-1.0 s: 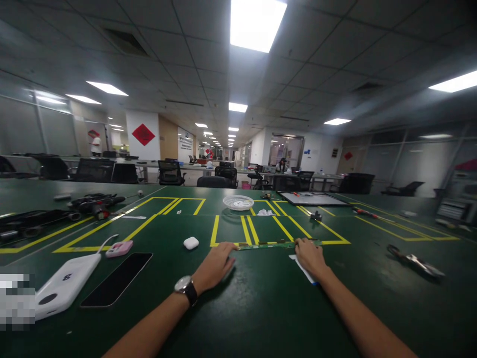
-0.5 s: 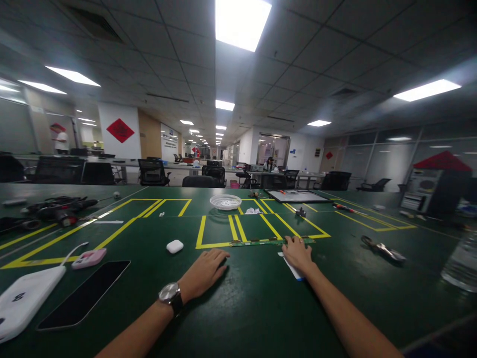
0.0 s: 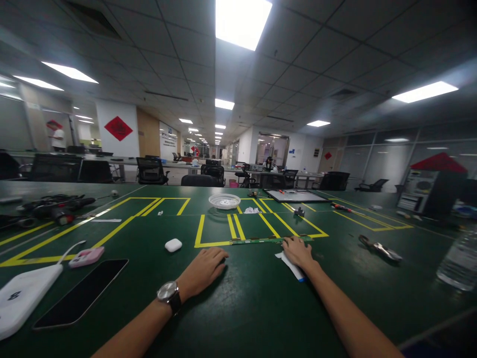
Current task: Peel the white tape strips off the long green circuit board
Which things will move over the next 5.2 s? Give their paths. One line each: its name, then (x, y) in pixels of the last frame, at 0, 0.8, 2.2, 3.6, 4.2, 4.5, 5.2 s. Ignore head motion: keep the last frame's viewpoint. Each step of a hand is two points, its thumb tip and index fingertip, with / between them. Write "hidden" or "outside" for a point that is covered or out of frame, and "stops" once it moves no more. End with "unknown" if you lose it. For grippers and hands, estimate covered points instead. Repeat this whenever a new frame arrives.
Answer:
long green circuit board: (268, 241) (245, 290) (245, 291) (260, 242) (257, 241) (252, 243) (242, 280)
white ribbon cable with blue end: (291, 266) (290, 266) (268, 287) (283, 270) stops
left hand: (224, 265)/(230, 259) (238, 277)/(240, 261) (241, 280)/(245, 269) (228, 264)/(232, 259) (231, 264)/(233, 262) (227, 258)/(230, 253) (238, 282)/(243, 265)
right hand: (285, 242)/(281, 243) (277, 242)/(279, 241) (251, 274)/(247, 269) (274, 248)/(277, 239) (276, 240)/(276, 238) (261, 250)/(261, 242) (269, 251)/(272, 245)

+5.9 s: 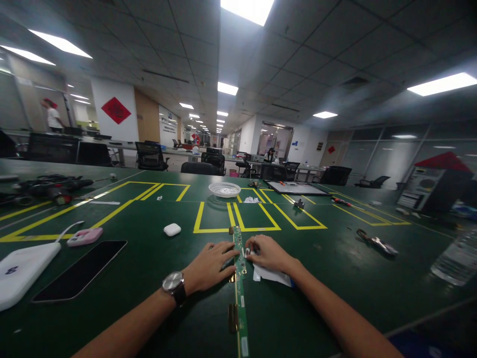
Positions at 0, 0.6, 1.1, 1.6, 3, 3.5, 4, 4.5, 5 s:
long green circuit board: (240, 268) (239, 269) (237, 268) (241, 250) (264, 227) stops
white ribbon cable with blue end: (268, 274) (266, 272) (265, 270) (280, 253) (280, 253) (280, 253) (266, 251) (272, 257) (277, 268)
left hand: (237, 267)/(242, 253) (237, 267)/(244, 253) (236, 267)/(245, 253) (221, 234)/(227, 229) (227, 256)/(233, 250) stops
right hand: (248, 258)/(247, 250) (246, 257)/(245, 253) (247, 257)/(247, 256) (262, 237)/(256, 235) (273, 240)/(280, 228) (275, 236)/(277, 229) (264, 252)/(258, 249) (266, 249)/(259, 246) (269, 229)/(270, 224)

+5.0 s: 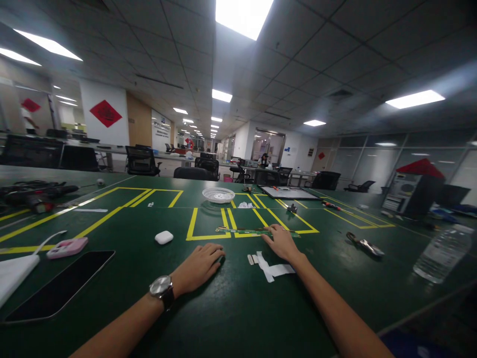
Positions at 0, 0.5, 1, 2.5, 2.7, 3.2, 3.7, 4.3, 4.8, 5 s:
long green circuit board: (256, 232) (226, 267) (227, 280) (227, 278) (227, 278) (226, 279) (227, 277) (253, 235) (256, 231) (256, 231)
white ribbon cable with blue end: (272, 270) (272, 270) (268, 273) (258, 287) (258, 287) (257, 284) (271, 252) stops
left hand: (220, 263)/(227, 257) (218, 251)/(226, 244) (227, 271)/(235, 258) (229, 272)/(233, 259) (229, 272)/(234, 259) (230, 272)/(235, 264) (229, 269)/(235, 259) (213, 246)/(218, 239) (218, 261)/(223, 255) (218, 261)/(223, 255)
right hand: (263, 234)/(264, 229) (240, 260)/(234, 250) (262, 269)/(248, 257) (239, 270)/(238, 266) (239, 269)/(238, 265) (238, 269)/(239, 268) (238, 264)/(233, 265) (269, 236)/(269, 234) (271, 242)/(274, 232) (270, 237)/(273, 232)

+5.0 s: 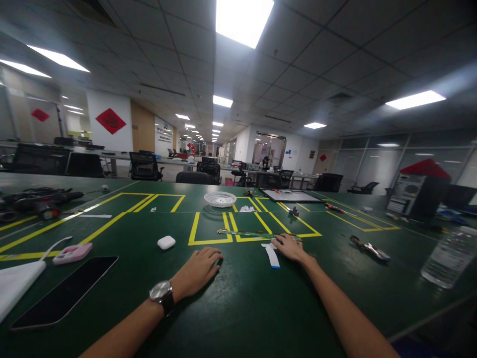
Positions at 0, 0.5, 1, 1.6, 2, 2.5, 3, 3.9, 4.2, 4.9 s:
long green circuit board: (259, 235) (259, 235) (259, 235) (232, 269) (232, 273) (233, 277) (234, 275) (234, 274) (232, 272) (258, 242)
white ribbon cable with blue end: (271, 256) (271, 256) (271, 256) (271, 256) (275, 261) (261, 278) (258, 278) (258, 274) (280, 253) (280, 253)
left hand: (219, 266)/(224, 260) (219, 266)/(224, 259) (220, 265)/(224, 256) (228, 268)/(234, 255) (234, 275)/(240, 261) (236, 280)/(240, 262) (235, 280)/(240, 263) (235, 280)/(241, 263) (231, 267)/(236, 252) (228, 263)/(234, 255)

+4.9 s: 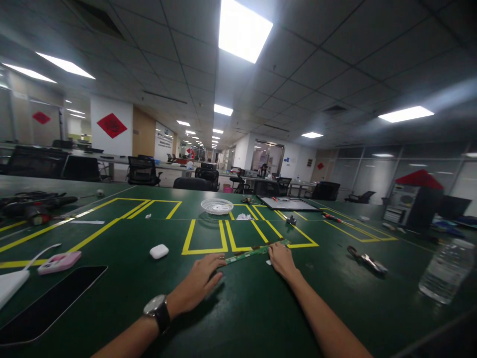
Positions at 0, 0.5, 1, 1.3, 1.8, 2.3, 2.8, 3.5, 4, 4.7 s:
long green circuit board: (253, 253) (253, 252) (253, 252) (253, 252) (253, 252) (253, 252) (253, 252) (253, 252) (253, 252) (232, 283)
white ribbon cable with blue end: (269, 263) (269, 263) (269, 263) (281, 272) (285, 274) (281, 272) (282, 271) (279, 288) (279, 293) (279, 293)
left hand: (222, 275)/(228, 266) (225, 285)/(232, 276) (226, 284)/(232, 276) (226, 285)/(231, 276) (224, 283)/(229, 272) (224, 284)/(229, 271) (224, 284)/(229, 273) (224, 284)/(229, 274) (224, 283)/(230, 272) (218, 272)/(226, 264)
right hand: (269, 247)/(269, 249) (269, 250)/(268, 248) (270, 249)/(268, 245) (279, 255)/(277, 256) (278, 259)/(274, 257) (270, 265)/(266, 259) (272, 263)/(270, 262) (265, 274)/(264, 272) (265, 251)/(265, 246) (241, 284)/(236, 269)

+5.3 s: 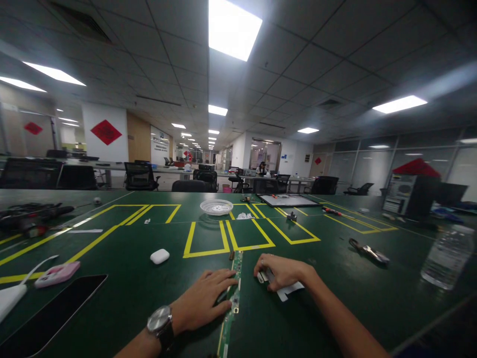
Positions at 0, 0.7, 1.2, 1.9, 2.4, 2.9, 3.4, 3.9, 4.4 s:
long green circuit board: (233, 294) (230, 296) (231, 295) (231, 295) (231, 294) (230, 288) (255, 247) stops
white ribbon cable with blue end: (282, 289) (279, 286) (263, 297) (262, 297) (259, 295) (281, 268) stops
left hand: (232, 305)/(242, 284) (231, 296)/(236, 278) (232, 295)/(234, 274) (232, 295)/(236, 274) (233, 295)/(239, 273) (224, 273)/(231, 259) (218, 268)/(224, 260) (226, 279)/(231, 270) (226, 279)/(232, 270)
right hand: (272, 291)/(256, 277) (263, 277)/(256, 271) (246, 280)/(242, 277) (243, 281)/(240, 278) (241, 282)/(242, 280) (238, 279)/(229, 279) (274, 245)/(273, 247) (271, 249)/(277, 242) (278, 244)/(277, 241)

